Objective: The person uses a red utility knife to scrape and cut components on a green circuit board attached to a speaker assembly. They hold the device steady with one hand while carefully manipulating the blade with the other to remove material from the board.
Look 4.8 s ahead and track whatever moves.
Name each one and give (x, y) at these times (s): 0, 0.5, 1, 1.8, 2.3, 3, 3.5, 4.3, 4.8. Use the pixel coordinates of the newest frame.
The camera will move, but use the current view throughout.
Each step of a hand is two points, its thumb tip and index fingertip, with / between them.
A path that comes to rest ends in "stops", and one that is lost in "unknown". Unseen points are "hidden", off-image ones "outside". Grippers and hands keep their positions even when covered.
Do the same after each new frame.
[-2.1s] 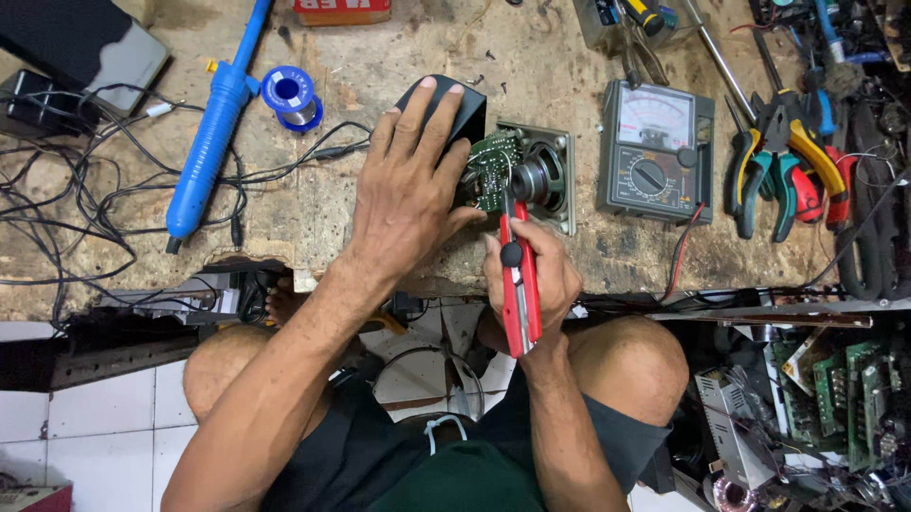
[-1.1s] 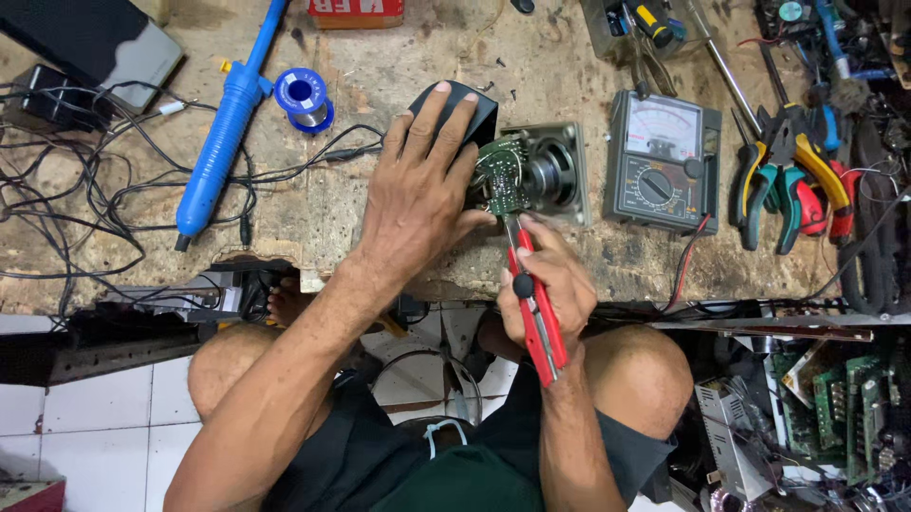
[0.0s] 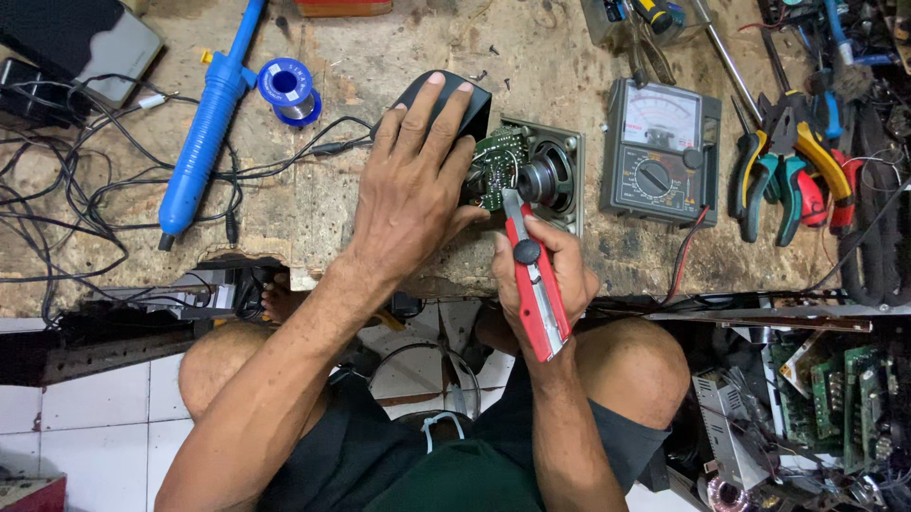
red utility knife: (537, 283) (536, 281) (538, 278) (537, 277) (540, 276) (531, 277) (533, 276) (515, 278) (514, 275)
right hand: (499, 239)/(532, 224) (495, 235)/(530, 224) (498, 232)/(532, 221) (498, 231)/(533, 220) (501, 230)/(536, 219) (492, 232)/(529, 220) (495, 231)/(531, 219) (481, 230)/(518, 219) (484, 228)/(518, 217)

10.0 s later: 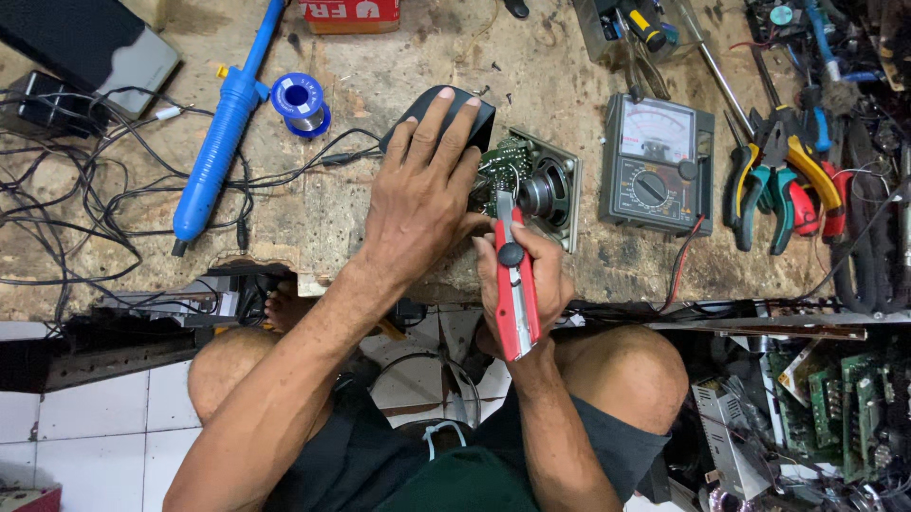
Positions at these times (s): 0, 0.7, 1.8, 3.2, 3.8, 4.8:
red utility knife: (514, 284) (534, 288) (529, 288) (584, 246) (556, 240) (556, 240)
left hand: (501, 226)/(476, 143) (492, 232)/(476, 148) (489, 223)/(466, 150) (477, 210)/(462, 138) (472, 211)/(472, 124) (472, 215)/(463, 147)
right hand: (478, 242)/(512, 230) (497, 246)/(531, 234) (490, 247)/(524, 232) (566, 230)/(566, 203) (515, 271)/(566, 128) (508, 236)/(549, 126)

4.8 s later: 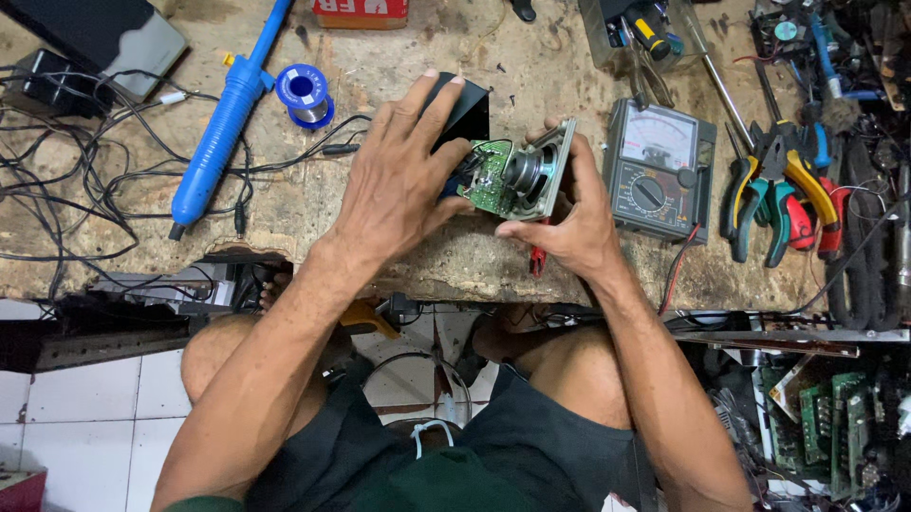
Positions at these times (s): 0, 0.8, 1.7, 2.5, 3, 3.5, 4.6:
black speaker housing: (448, 121) (440, 117) (445, 117) (445, 117) (441, 113) (423, 109) (426, 102)
speaker panel with green circuit board: (522, 174) (524, 172) (532, 146) (526, 156) (525, 165) (515, 150) (498, 146)
left hand: (469, 213)/(462, 144) (470, 185)/(468, 191) (484, 182)/(476, 141) (476, 174)/(471, 166) (458, 163)/(472, 156) (432, 145)/(418, 89) (418, 182)/(429, 103)
right hand: (502, 234)/(548, 127) (504, 233)/(545, 135) (557, 121)/(568, 86) (531, 162)/(564, 89) (509, 223)/(542, 108) (502, 195)/(533, 94) (631, 152)/(700, 93)

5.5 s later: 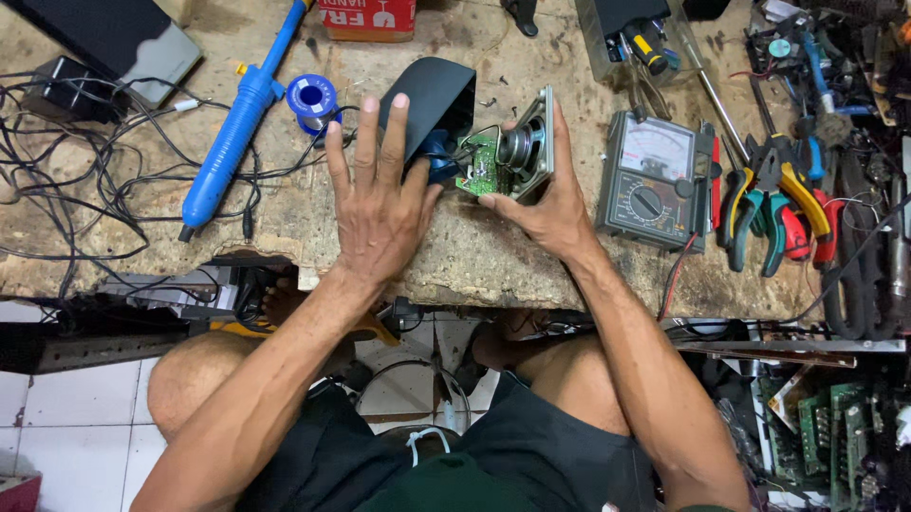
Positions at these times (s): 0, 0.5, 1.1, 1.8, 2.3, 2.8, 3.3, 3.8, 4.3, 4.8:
black speaker housing: (430, 114) (429, 115) (439, 135) (432, 146) stops
light blue near-empty spool: (438, 155) (444, 156) (435, 213) (385, 45) (421, 56) stops
left hand: (443, 172)/(422, 165) (454, 177)/(423, 176) (420, 224)/(410, 222) (365, 70)/(360, 70) (479, 258)/(487, 236) (489, 233)/(478, 186) (502, 246)/(466, 171) (504, 258)/(459, 173) (488, 244)/(460, 177) (463, 214)/(450, 193)
right hand: (482, 196)/(553, 101) (483, 191)/(555, 101) (485, 199)/(554, 105) (485, 194)/(547, 103) (504, 188)/(556, 104) (557, 142)/(541, 111) (532, 141)/(531, 106) (525, 160)/(542, 108) (542, 155)/(547, 103) (491, 213)/(533, 110)

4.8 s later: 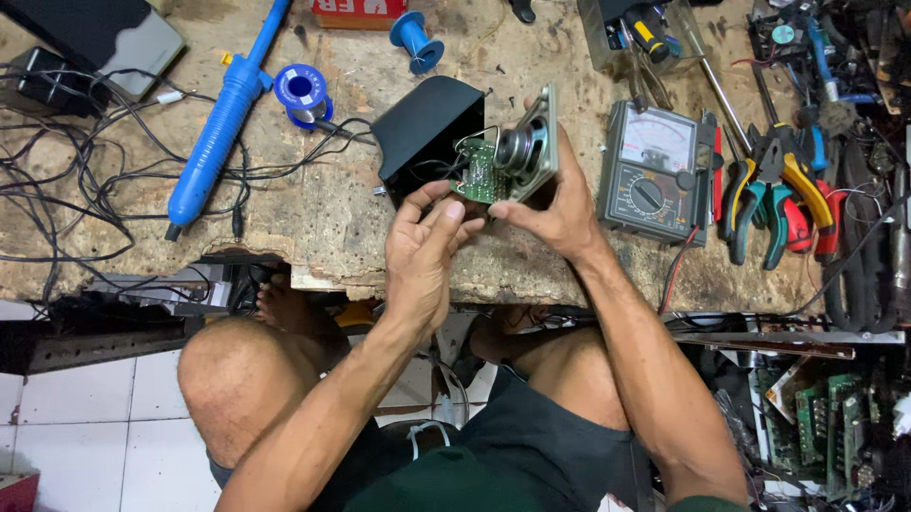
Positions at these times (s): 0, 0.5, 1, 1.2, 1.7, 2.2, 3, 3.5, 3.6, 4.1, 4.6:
speaker panel with green circuit board: (511, 154) (503, 169) (504, 169) (506, 171) (505, 173) (498, 178) (497, 190) stops
right hand: (489, 209)/(531, 101) (480, 224)/(521, 115) (483, 224)/(525, 116) (482, 224)/(524, 115) (481, 226)/(523, 120) (479, 230)/(521, 123) (472, 233)/(526, 126) (472, 233)/(529, 125) stops

